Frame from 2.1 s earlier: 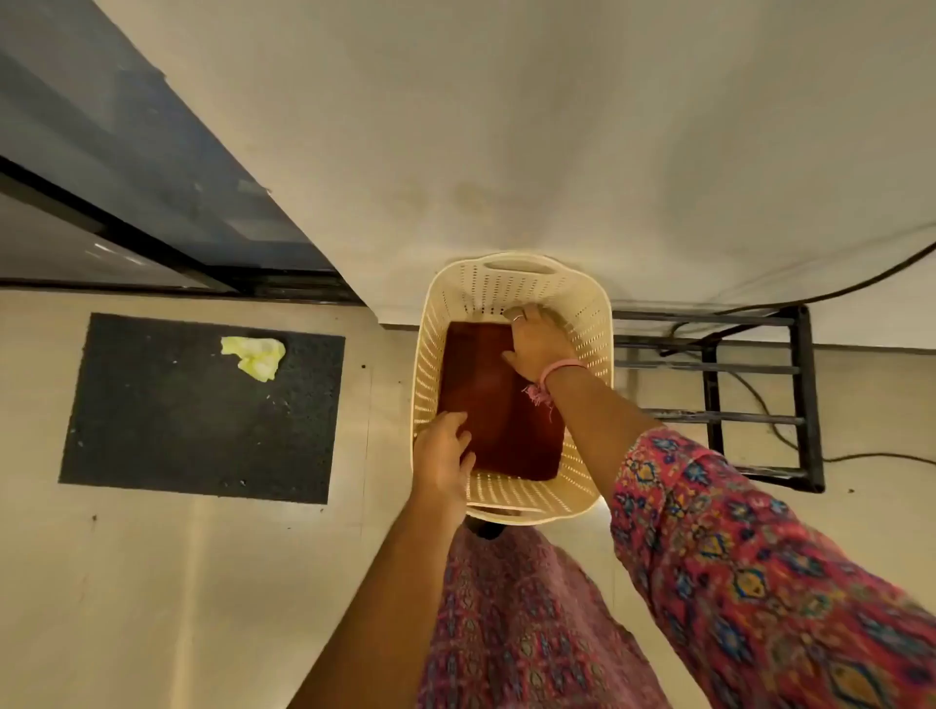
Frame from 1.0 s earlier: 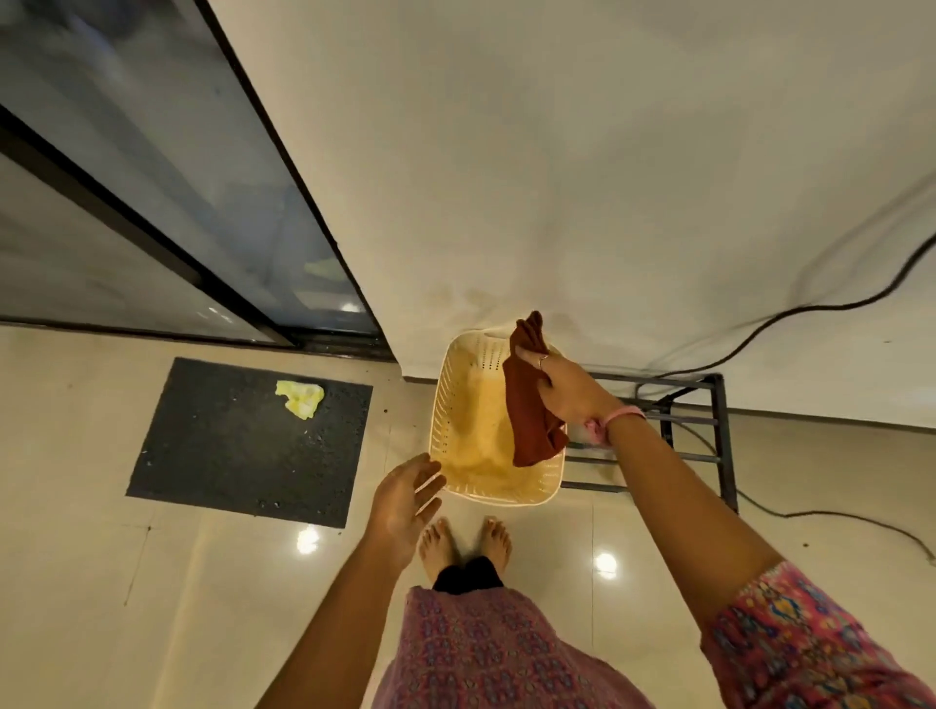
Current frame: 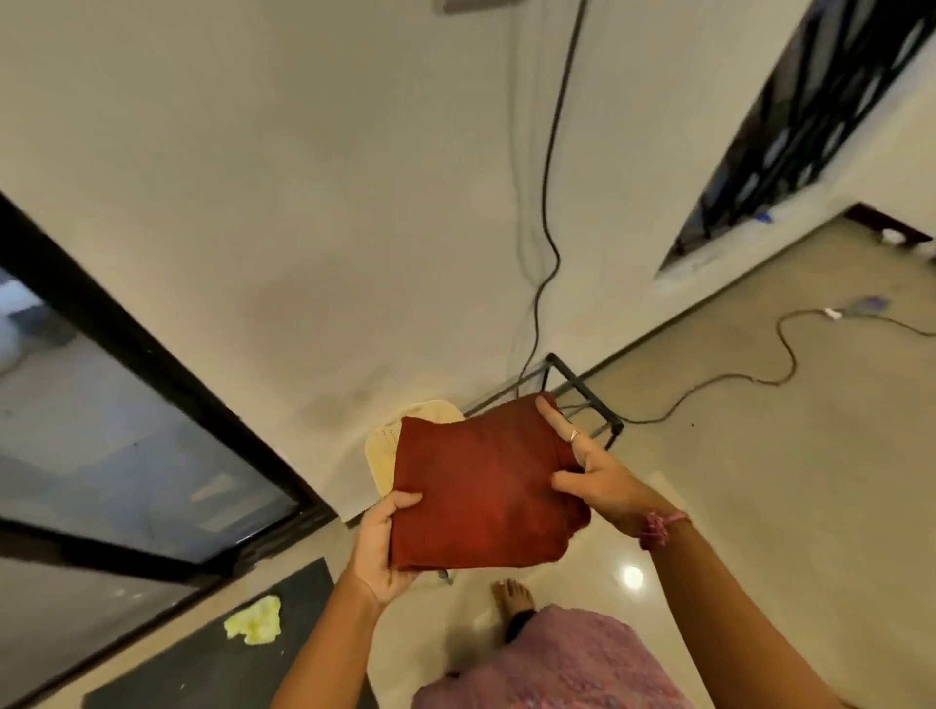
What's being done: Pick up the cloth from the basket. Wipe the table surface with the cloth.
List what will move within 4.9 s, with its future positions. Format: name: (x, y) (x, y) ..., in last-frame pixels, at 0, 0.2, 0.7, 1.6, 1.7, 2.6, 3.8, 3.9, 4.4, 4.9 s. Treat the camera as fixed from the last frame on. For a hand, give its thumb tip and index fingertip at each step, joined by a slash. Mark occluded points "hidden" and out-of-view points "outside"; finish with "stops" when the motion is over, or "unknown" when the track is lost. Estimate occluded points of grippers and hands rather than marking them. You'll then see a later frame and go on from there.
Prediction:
dark red cloth: (484, 487) (522, 537) outside hidden hidden hidden hidden hidden hidden hidden
left hand: (428, 503)/(439, 485) (462, 540)/(479, 509) outside unknown
right hand: (545, 481)/(534, 400) (582, 555)/(596, 465) outside unknown

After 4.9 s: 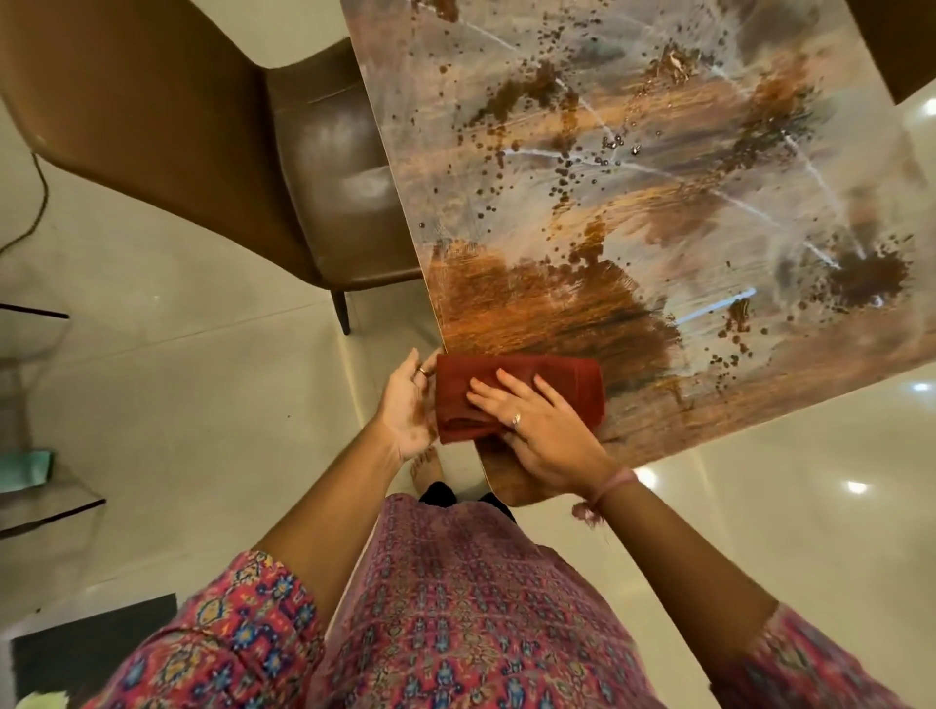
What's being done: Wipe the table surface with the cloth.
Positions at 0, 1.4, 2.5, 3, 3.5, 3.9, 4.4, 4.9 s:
dark red cloth: (519, 395) (698, 309) (705, 406) (605, 456) (624, 435) (667, 432) (586, 457) (677, 375)
left hand: (418, 349)/(459, 351) (438, 322)/(459, 333) (463, 439)/(489, 442) (492, 488)/(527, 460) (483, 510)/(527, 465) (477, 520)/(531, 475) (500, 511)/(541, 468) (679, 426)/(684, 423)
right hand: (504, 429)/(469, 388) (665, 334)/(660, 285) (692, 442)/(659, 404) (591, 502)/(562, 465) (595, 473)/(582, 421) (658, 469)/(625, 438) (592, 497)/(552, 475) (671, 413)/(635, 384)

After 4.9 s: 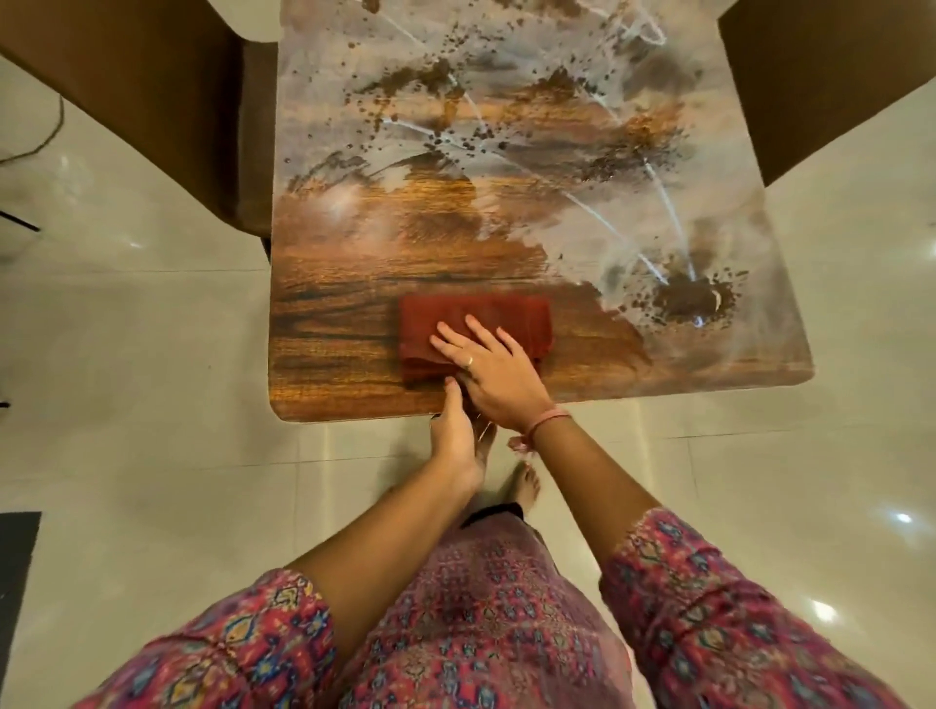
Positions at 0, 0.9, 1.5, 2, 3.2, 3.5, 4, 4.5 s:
dark red cloth: (474, 335) (592, 206) (553, 219) (711, 277) (694, 312) (736, 298) (772, 289) (744, 174)
left hand: (460, 378)/(480, 388) (518, 379)/(520, 389) (521, 377)/(534, 389) (519, 378)/(537, 396) (524, 377)/(534, 394) (594, 358)/(573, 377) (596, 363)/(578, 379) (597, 365)/(587, 374)
right hand: (464, 370)/(432, 333) (571, 236)/(554, 200) (527, 252)/(509, 218) (669, 292)/(673, 254) (660, 335)/(659, 293) (717, 332)/(702, 292) (744, 318)/(734, 281) (742, 202)/(737, 173)

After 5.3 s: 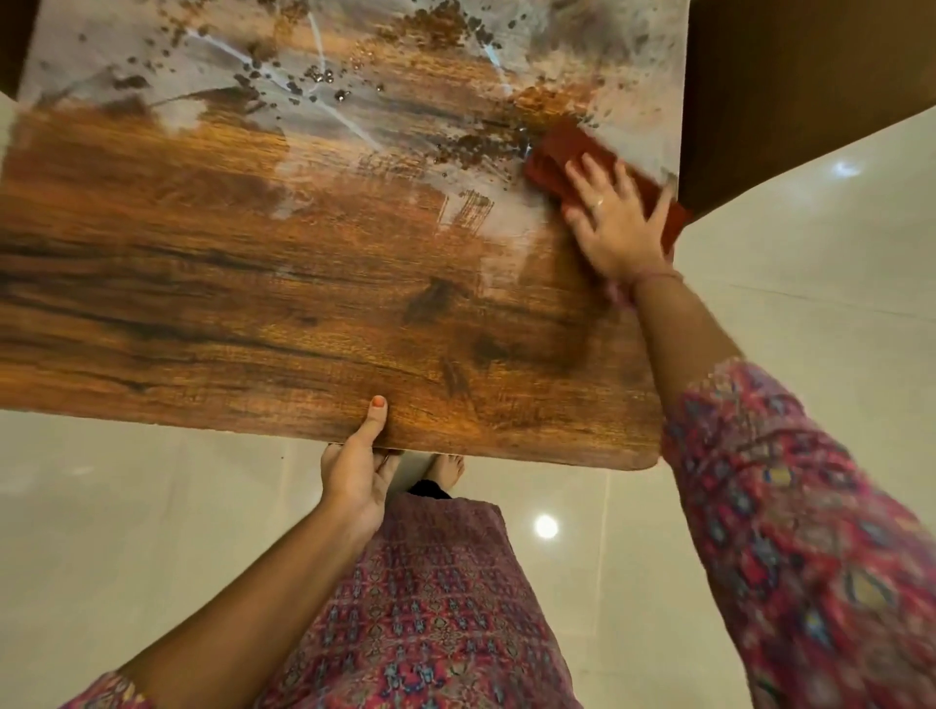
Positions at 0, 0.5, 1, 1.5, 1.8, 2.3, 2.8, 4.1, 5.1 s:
dark red cloth: (605, 187) (446, 328) (489, 323) (455, 218) (411, 239) (658, 261) (580, 195) (419, 249) (244, 251)
left hand: (383, 403)/(380, 407) (383, 403)/(374, 408) (383, 401)/(375, 406) (380, 402)/(377, 407) (380, 403)/(377, 410) (382, 403)/(378, 407) (378, 402)/(368, 403) (384, 402)/(383, 402) outside
right hand: (570, 204)/(571, 163) (443, 363)/(407, 324) (470, 373)/(445, 323) (418, 263)/(408, 215) (408, 271)/(375, 238) (635, 265)/(660, 240) (539, 220)/(539, 172) (389, 296)/(374, 247) (236, 285)/(211, 235)

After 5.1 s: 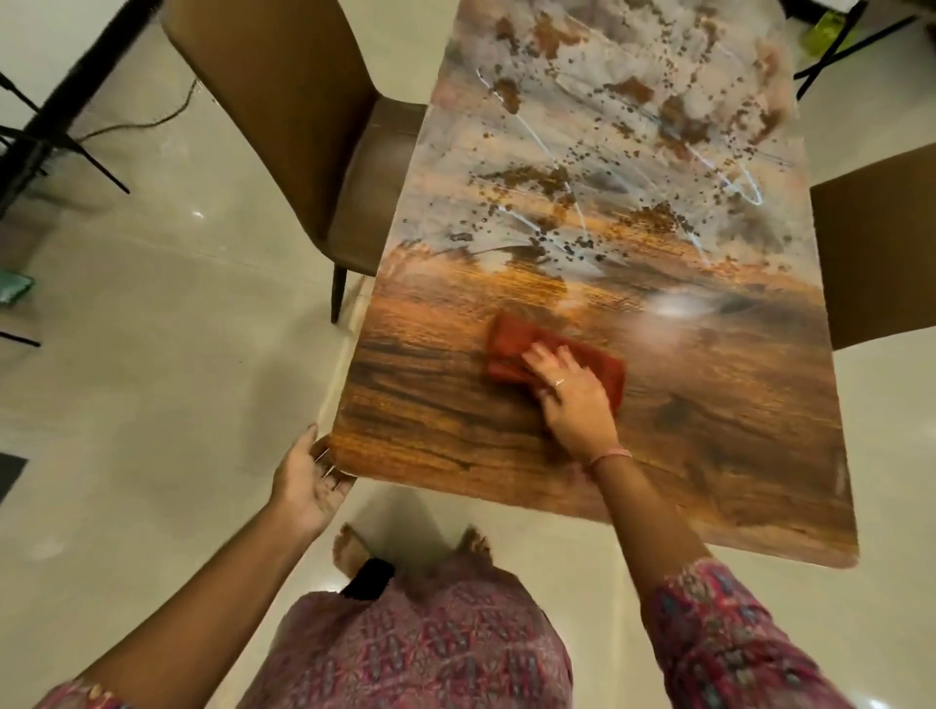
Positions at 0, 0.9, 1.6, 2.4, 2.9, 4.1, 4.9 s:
dark red cloth: (554, 364) (602, 260) (422, 275) (385, 291) (455, 110) (472, 265) (467, 134)
left hand: (319, 427)/(339, 437) (363, 317)/(385, 329) (369, 270)/(389, 282) (373, 200)/(396, 223) (359, 195)/(398, 221) (463, 159)/(422, 124) (425, 171)/(431, 169)
right hand: (541, 388)/(527, 350) (586, 272)/(587, 241) (402, 294)/(395, 258) (351, 307)/(360, 272) (431, 121)/(431, 96) (443, 282)/(449, 240) (449, 147)/(446, 114)

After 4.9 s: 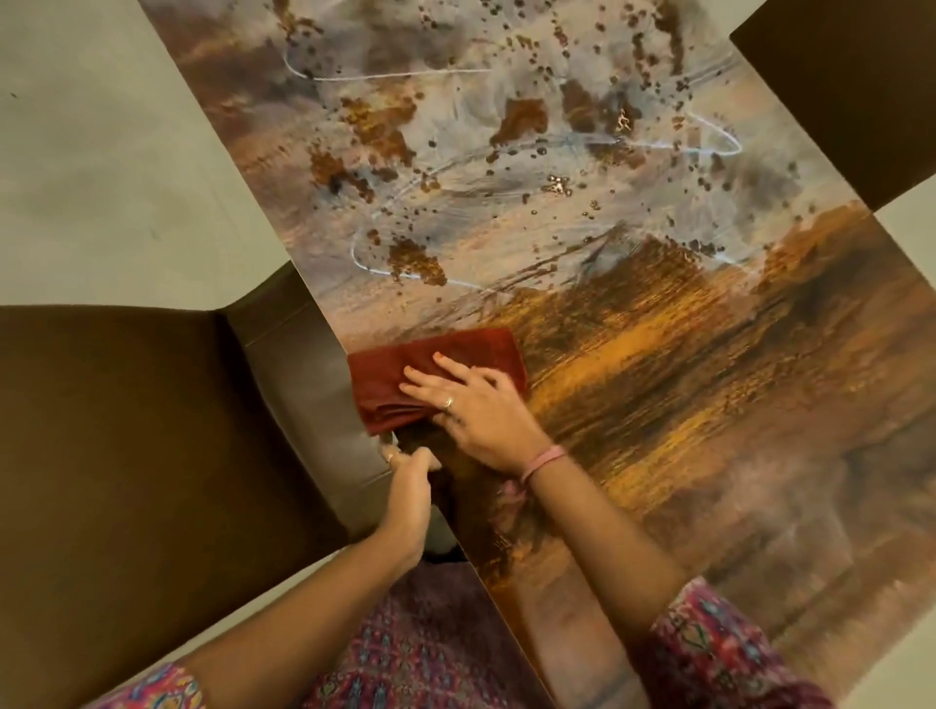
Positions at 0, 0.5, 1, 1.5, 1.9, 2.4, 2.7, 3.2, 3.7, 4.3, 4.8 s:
dark red cloth: (439, 379) (455, 284) (581, 220) (437, 249) (521, 230) (752, 277) (601, 271) (797, 246) (768, 198) (614, 222) (867, 208)
left hand: (435, 460)/(423, 431) (456, 435)/(376, 410) (450, 427)/(365, 410) (433, 389)/(352, 372) (448, 396)/(387, 327) (548, 402)/(559, 394) (573, 383)/(562, 395) (567, 354)/(559, 371) (563, 350)/(559, 366) (566, 348)/(558, 368) (571, 349)/(561, 369)
right hand: (435, 412)/(397, 379) (432, 323)/(417, 278) (541, 231)/(554, 198) (438, 280)/(414, 237) (485, 257)/(488, 216) (723, 293)/(745, 261) (569, 301)/(566, 261) (763, 230)/(785, 216) (744, 221)/(752, 186) (602, 257)/(590, 226) (843, 196)/(863, 181)

